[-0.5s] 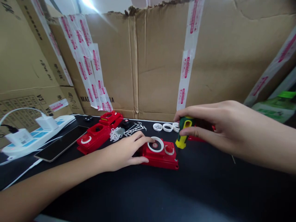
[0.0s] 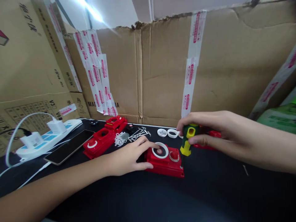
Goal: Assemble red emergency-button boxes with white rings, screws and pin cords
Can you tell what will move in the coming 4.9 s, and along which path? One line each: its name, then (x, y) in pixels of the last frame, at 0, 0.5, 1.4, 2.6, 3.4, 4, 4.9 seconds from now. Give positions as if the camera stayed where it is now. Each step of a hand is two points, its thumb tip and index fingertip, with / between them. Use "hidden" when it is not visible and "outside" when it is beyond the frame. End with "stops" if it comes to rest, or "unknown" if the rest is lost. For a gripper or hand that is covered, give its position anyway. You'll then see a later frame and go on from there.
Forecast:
red emergency-button box with white rings: (165, 160) (164, 160) (163, 157) (158, 160) (151, 163) stops
green and yellow screwdriver: (188, 143) (187, 146) (180, 142) hidden (165, 129) (166, 130) (186, 155)
left hand: (152, 166)/(161, 149) (152, 167)/(159, 150) (152, 163)/(158, 147) (145, 164)/(155, 150) (140, 168)/(153, 146) (141, 168)/(153, 147) (144, 169)/(153, 147)
right hand: (192, 138)/(178, 131) (190, 144)/(176, 136) (182, 136)/(172, 129) unknown

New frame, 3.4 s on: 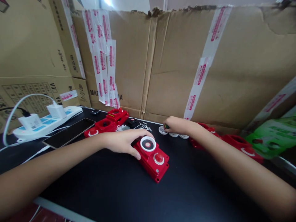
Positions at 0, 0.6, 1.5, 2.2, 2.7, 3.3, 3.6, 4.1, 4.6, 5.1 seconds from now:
green and yellow screwdriver: (166, 126) (167, 128) (189, 153) (182, 154) (199, 136) (197, 136) (194, 135) (193, 136) (188, 134) (182, 132)
left hand: (141, 161)/(155, 142) (143, 161)/(155, 142) (145, 163)/(155, 143) (144, 163)/(156, 143) (146, 164)/(157, 143) stops
right hand: (165, 133)/(163, 128) (163, 133)/(161, 128) (175, 158)/(174, 158) (168, 158)/(167, 158) (180, 133)/(188, 145) (205, 108)/(211, 125) (199, 111)/(205, 125) (199, 111)/(207, 126) (192, 106)/(193, 122) (180, 122)/(178, 125)

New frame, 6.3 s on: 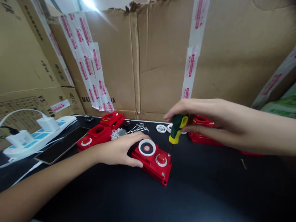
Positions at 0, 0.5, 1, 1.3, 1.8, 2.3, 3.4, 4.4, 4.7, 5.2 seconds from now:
right hand: (186, 130)/(168, 122) (188, 130)/(170, 125) (182, 141)/(167, 126) (185, 139)/(162, 123) (174, 130)/(179, 123) (180, 139)/(171, 116) (173, 132)/(183, 121) (185, 133)/(176, 121) (181, 134)/(177, 122) (171, 130)/(178, 117)

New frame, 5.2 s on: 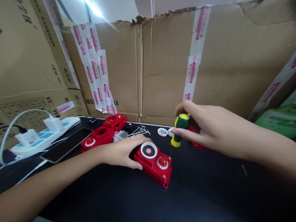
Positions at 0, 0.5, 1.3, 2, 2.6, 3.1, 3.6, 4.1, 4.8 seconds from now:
right hand: (173, 133)/(179, 121) (192, 136)/(177, 125) (186, 130)/(182, 121) (174, 123)/(181, 121) (178, 125)/(179, 125) (177, 129)/(193, 129) (180, 128)/(183, 133) (178, 129)/(184, 130) (181, 134)/(176, 127)

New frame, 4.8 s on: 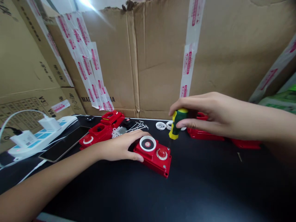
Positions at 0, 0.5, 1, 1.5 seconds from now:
right hand: (177, 125)/(172, 119) (185, 124)/(171, 121) (176, 125)/(170, 117) (184, 121)/(174, 117)

